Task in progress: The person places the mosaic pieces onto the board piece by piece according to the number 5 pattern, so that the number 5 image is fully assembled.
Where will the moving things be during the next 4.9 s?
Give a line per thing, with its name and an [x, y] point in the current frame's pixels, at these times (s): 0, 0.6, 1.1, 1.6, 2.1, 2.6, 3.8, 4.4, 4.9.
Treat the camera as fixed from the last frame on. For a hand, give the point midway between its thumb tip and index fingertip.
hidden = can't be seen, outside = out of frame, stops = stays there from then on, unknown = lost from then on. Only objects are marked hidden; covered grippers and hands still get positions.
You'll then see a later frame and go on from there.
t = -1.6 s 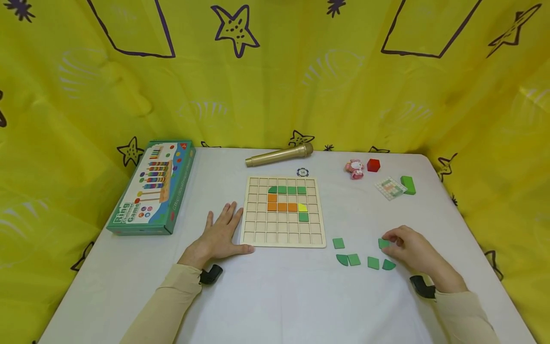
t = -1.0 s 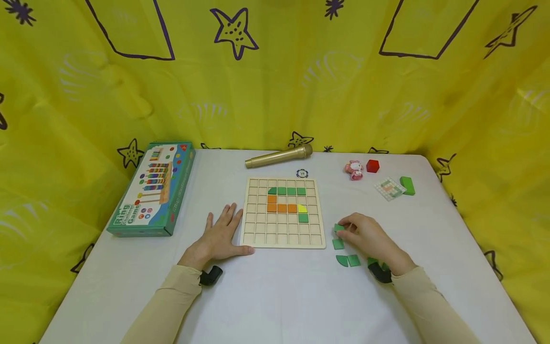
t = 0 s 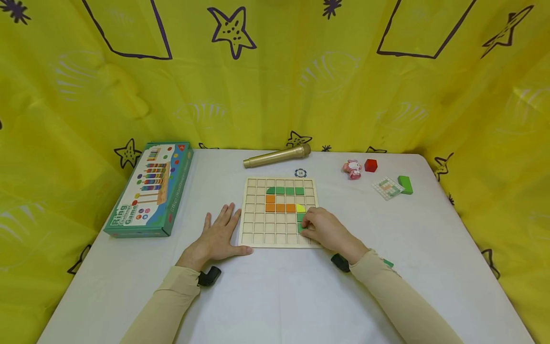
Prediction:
green quarter-circle mosaic tile: [388, 264] [387, 264] [386, 264] [375, 251] [318, 238] [303, 237] stops
green square mosaic tile: [371, 262] [371, 262] [371, 262] [371, 262] hidden hidden [372, 262] [337, 239] [298, 238]
right hand: [306, 233] [352, 230] [388, 263] [376, 254] [320, 242] [305, 241] [375, 266] [340, 243] [303, 242]

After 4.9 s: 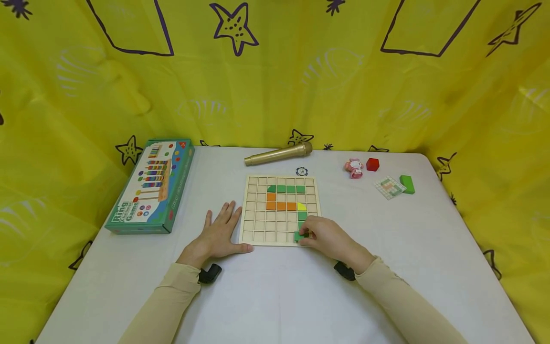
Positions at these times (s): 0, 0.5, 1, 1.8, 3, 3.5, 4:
green square mosaic tile: hidden hidden hidden [353, 258] [298, 234] [282, 236] [281, 236]
right hand: [304, 241] [296, 241] [313, 232] [355, 260] [301, 238] [284, 239] [286, 241]

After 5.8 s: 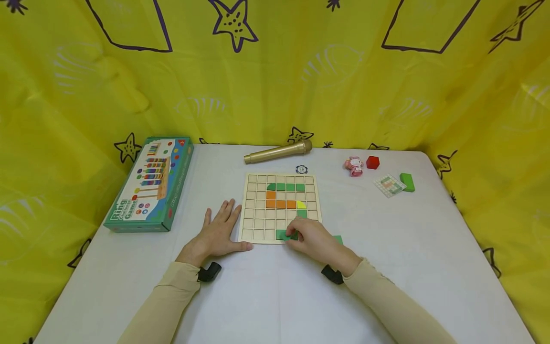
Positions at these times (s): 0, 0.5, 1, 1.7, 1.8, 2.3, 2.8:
green quarter-circle mosaic tile: [290, 235] [270, 233] stops
green square mosaic tile: [338, 240] [338, 240] [338, 240] [337, 240] [337, 240] [328, 232] [284, 225]
right hand: [291, 241] [273, 237] [273, 239] [333, 236] [338, 240] [331, 235] [291, 228]

